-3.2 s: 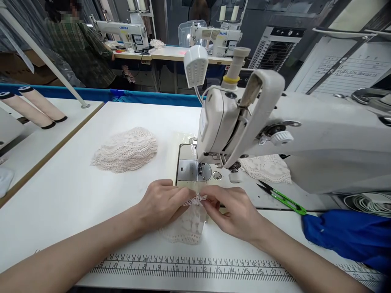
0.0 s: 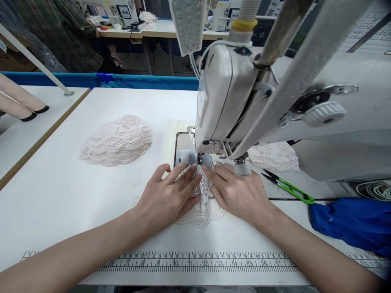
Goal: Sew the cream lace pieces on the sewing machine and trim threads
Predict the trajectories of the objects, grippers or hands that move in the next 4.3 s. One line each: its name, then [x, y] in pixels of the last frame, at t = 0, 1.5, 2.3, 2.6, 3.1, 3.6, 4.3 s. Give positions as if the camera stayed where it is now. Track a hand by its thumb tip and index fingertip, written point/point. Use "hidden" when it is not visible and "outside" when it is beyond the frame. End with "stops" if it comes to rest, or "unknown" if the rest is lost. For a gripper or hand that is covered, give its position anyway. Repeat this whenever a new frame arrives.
cream lace piece: [202, 199] [203, 188] [197, 177] [202, 176] [203, 169] [205, 168] [203, 172]
left hand: [200, 192]/[202, 176] [202, 186]/[202, 169] [188, 195]/[186, 203] [194, 187]/[191, 186] [198, 178]/[188, 186] [200, 169]/[195, 180] [195, 168]/[183, 180]
right hand: [217, 179]/[205, 166] [218, 172]/[207, 160] [220, 193]/[218, 202] [217, 189]/[208, 185] [220, 168]/[225, 184] [223, 169]/[228, 179] [205, 193]/[200, 191]

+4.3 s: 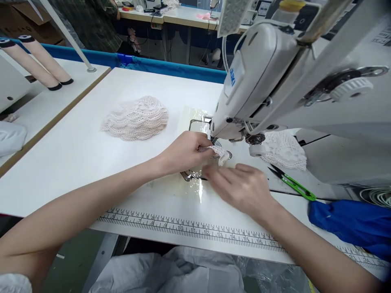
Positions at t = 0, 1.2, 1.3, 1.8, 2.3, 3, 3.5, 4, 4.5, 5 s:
cream lace piece: [217, 153] [215, 159] [215, 161] [210, 155] [210, 153] [209, 150] [215, 152] [210, 151] [209, 146] [210, 145]
left hand: [209, 150]/[198, 158] [204, 162]/[192, 172] [201, 165]/[196, 175] [204, 172]/[212, 167] [205, 171]/[214, 163] [205, 162]/[212, 158] [214, 151]/[204, 164] [203, 169]/[213, 164] [205, 164]/[214, 158] [205, 165]/[212, 158]
right hand: [215, 173]/[210, 172] [253, 236]/[254, 228] [239, 197]/[238, 180] [221, 171]/[215, 171] [221, 168]/[217, 171] [219, 162]/[214, 161] [217, 157]/[213, 158] [220, 167]/[214, 168] [221, 162]/[214, 163] [216, 163]/[214, 158]

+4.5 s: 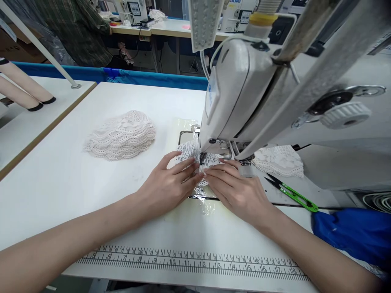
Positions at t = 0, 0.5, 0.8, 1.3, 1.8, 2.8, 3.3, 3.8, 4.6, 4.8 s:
cream lace piece: [199, 161] [200, 160] [199, 156] [196, 150] [195, 146] [200, 179] [204, 184] [204, 183] [205, 176] [205, 173]
left hand: [196, 182]/[205, 174] [196, 183]/[203, 174] [195, 182]/[202, 173] [196, 177]/[204, 168] [196, 174]/[203, 165] [193, 175]/[195, 171] [199, 184]/[204, 173] [201, 185]/[205, 172] [196, 191]/[198, 186] [196, 187]/[202, 179]
right hand: [213, 178]/[206, 179] [208, 180]/[205, 173] [208, 181]/[206, 172] [210, 177]/[206, 167] [210, 174]/[206, 163] [222, 176]/[209, 175] [220, 174]/[208, 164] [220, 174]/[208, 162] [203, 201]/[207, 179] [216, 185]/[207, 179]

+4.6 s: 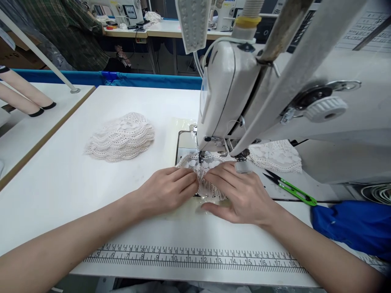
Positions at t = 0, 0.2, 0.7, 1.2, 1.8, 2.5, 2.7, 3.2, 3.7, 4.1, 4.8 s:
cream lace piece: [204, 174] [203, 172] [203, 178] [202, 174] [202, 170] [201, 165] [201, 163] [199, 158] [193, 147] [191, 143] [155, 208]
left hand: [195, 189]/[197, 184] [195, 185]/[201, 178] [193, 187]/[204, 178] [195, 181]/[202, 173] [192, 180]/[203, 172] [192, 182]/[201, 174] [194, 180]/[202, 172] [196, 184]/[201, 173] [197, 178]/[201, 163] [197, 171]/[199, 155] [180, 166]/[181, 161]
right hand: [203, 198]/[205, 177] [215, 183]/[206, 177] [221, 185]/[206, 183] [219, 180]/[205, 178] [216, 176]/[205, 175] [215, 175]/[206, 172] [216, 173]/[206, 172] [217, 178]/[205, 176] [218, 170]/[206, 167] [218, 171]/[206, 167] [217, 177]/[205, 175]

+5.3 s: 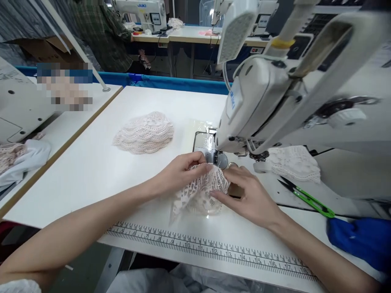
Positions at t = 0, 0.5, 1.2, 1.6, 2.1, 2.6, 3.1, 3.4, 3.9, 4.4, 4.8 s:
cream lace piece: [199, 190] [201, 188] [200, 195] [205, 192] [205, 188] [205, 189] [206, 189] [209, 188] [210, 193] [204, 185] [207, 179]
left hand: [213, 164]/[201, 172] [204, 159]/[196, 164] [208, 174]/[214, 176] [211, 182]/[202, 182] [214, 179]/[210, 180] [210, 179]/[214, 180] [212, 181]/[213, 180] [211, 181]/[211, 183] [210, 187]/[217, 187] [209, 183]/[210, 168] [215, 193]/[218, 181]
right hand: [212, 190]/[220, 190] [225, 184]/[226, 187] [221, 185]/[215, 176] [222, 184]/[225, 187] [226, 182]/[222, 181] [225, 181]/[222, 180] [225, 181]/[220, 181] [225, 186]/[221, 184] [229, 199]/[223, 200] [220, 177]/[218, 184] [225, 170]/[222, 173]

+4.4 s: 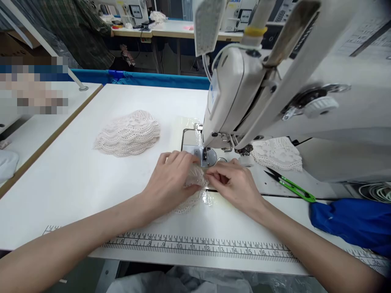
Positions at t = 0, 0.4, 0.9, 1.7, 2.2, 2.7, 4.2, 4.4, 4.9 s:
cream lace piece: [193, 184] [196, 177] [199, 171] [201, 169] [201, 167] [202, 168] [200, 162] [199, 162] [203, 166]
left hand: [198, 182]/[198, 167] [204, 191]/[207, 179] [203, 177]/[209, 167] [203, 175]/[207, 167] [203, 173]/[207, 166] [203, 174]/[208, 166] [187, 158]/[199, 161] [202, 162]/[206, 163] [202, 172]/[206, 170]
right hand: [209, 174]/[207, 181] [213, 167]/[210, 170] [220, 174]/[209, 167] [218, 175]/[210, 159] [218, 174]/[211, 160] [219, 173]/[211, 159] [218, 164]/[210, 166] [216, 160]/[216, 166] [216, 168]/[212, 170]

